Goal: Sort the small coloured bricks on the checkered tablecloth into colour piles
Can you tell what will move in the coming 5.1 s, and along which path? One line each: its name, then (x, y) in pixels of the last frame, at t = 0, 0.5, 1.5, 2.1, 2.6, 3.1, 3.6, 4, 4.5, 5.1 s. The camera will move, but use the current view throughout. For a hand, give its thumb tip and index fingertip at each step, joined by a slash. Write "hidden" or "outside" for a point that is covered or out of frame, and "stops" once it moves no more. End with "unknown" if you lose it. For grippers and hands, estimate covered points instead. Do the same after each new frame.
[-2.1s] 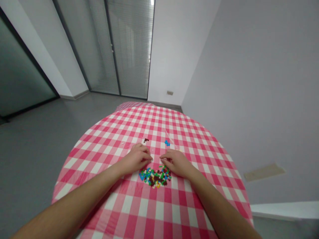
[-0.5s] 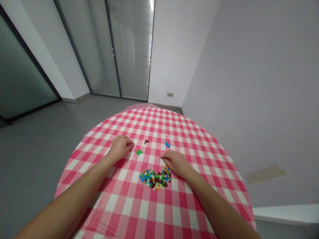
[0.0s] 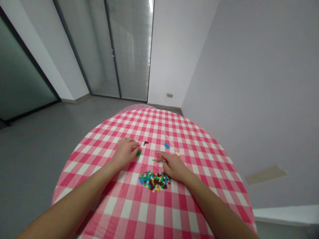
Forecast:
small green brick: (154, 160) (152, 161) (142, 155) hidden hidden hidden hidden hidden hidden hidden
small green brick: hidden hidden (161, 168) (166, 155) (157, 161) (151, 163) (148, 161) (144, 158) hidden hidden
small green brick: hidden hidden hidden hidden hidden hidden hidden (164, 168) (157, 164) (156, 164)
left hand: (140, 147)/(140, 147) (152, 161)/(153, 163) (142, 153)/(142, 156) (141, 155)/(141, 157) (142, 152)/(145, 154) (150, 161)/(152, 161) (147, 161)/(148, 163) (143, 158)/(142, 159) (141, 156)/(145, 158) (150, 165)/(158, 164)
right hand: (165, 163)/(156, 152) (168, 170)/(162, 170) (164, 169)/(160, 169) (169, 154)/(166, 152) (164, 161)/(157, 160) (164, 167)/(155, 168) (167, 164)/(163, 165) (167, 168)/(162, 172) (158, 164)/(157, 166) (160, 165)/(156, 166)

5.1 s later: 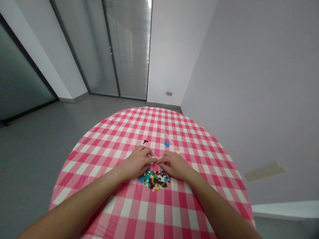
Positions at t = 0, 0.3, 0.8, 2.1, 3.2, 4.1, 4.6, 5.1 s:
left hand: (150, 164)/(158, 163) (150, 165)/(156, 164) (146, 163)/(155, 163) (155, 161)/(155, 161) (129, 138)/(129, 140) (155, 161)/(155, 163) (130, 146)/(129, 149) (129, 149)/(130, 151)

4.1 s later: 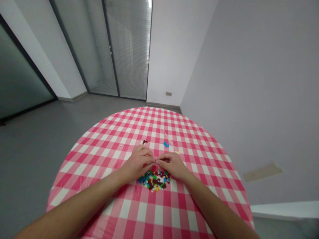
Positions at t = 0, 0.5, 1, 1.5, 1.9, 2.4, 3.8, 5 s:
small orange-yellow brick: (166, 168) (166, 168) (166, 168) (166, 168) (166, 168) (165, 167) (164, 160) (153, 160)
left hand: (154, 161)/(155, 164) (129, 146)/(129, 149) (128, 149)/(129, 151) (127, 149)/(130, 150) (129, 148)/(129, 151) (151, 163)/(153, 165) (147, 157)/(149, 159) (151, 161)/(156, 155)
right hand: (156, 162)/(154, 163) (161, 156)/(159, 157) (163, 155)/(160, 156) (163, 156)/(160, 157) (163, 161)/(160, 163) (170, 166)/(163, 167) (166, 161)/(163, 165) (155, 161)/(154, 162)

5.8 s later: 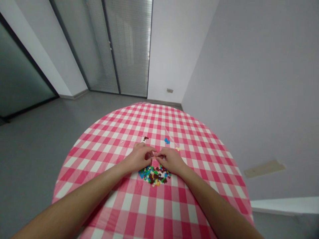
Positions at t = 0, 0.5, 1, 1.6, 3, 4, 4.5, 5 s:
left hand: (150, 159)/(157, 153) (152, 157)/(158, 152) (149, 153)/(154, 148) (148, 151)/(152, 147) (147, 151)/(150, 149) (149, 154)/(153, 155) (153, 161)/(158, 161) (154, 160)/(154, 162)
right hand: (157, 157)/(155, 159) (157, 158)/(155, 160) (157, 158)/(154, 160) (155, 159)/(154, 162) (165, 158)/(162, 162) (158, 158)/(156, 160) (173, 170)/(166, 173) (169, 173)/(166, 175)

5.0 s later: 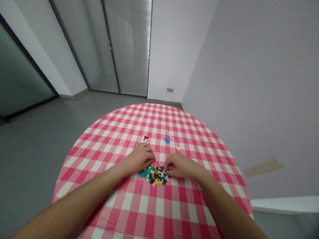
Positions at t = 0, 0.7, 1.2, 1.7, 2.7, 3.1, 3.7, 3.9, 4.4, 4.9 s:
small orange-yellow brick: hidden (163, 161) (159, 158) (158, 157) (154, 153) (156, 148) stops
left hand: (154, 160)/(154, 162) (151, 157)/(153, 161) (152, 158)/(154, 160) (150, 157)/(152, 158) (149, 153)/(151, 155) stops
right hand: (169, 173)/(166, 174) (167, 163)/(164, 164) (162, 160)/(158, 159) (160, 158)/(157, 160) (154, 154)/(154, 157) (156, 151)/(156, 147) (161, 156)/(159, 158) (163, 164)/(159, 167) (165, 166)/(160, 169) (162, 167)/(158, 169)

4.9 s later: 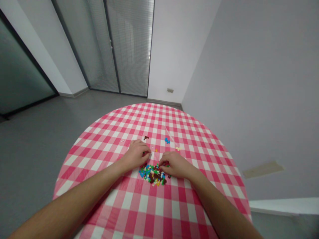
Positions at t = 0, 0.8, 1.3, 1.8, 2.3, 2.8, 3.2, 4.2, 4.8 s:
small green brick: hidden hidden hidden hidden hidden (145, 166) (142, 149) (139, 146) (139, 147)
left hand: (148, 153)/(150, 157) (148, 153)/(150, 156) (148, 152)/(148, 154) (146, 150)/(148, 152) (139, 152)/(144, 154) (144, 166)/(144, 170) (138, 151)/(141, 152) (138, 144)/(141, 147) (135, 156)/(136, 160)
right hand: (162, 167)/(158, 169) (163, 153)/(161, 155) (163, 155)/(161, 158) (164, 158)/(161, 161) (161, 154)/(157, 153) (160, 154)/(157, 154) (160, 156)/(156, 157) (155, 166)/(153, 168) (158, 161)/(156, 161)

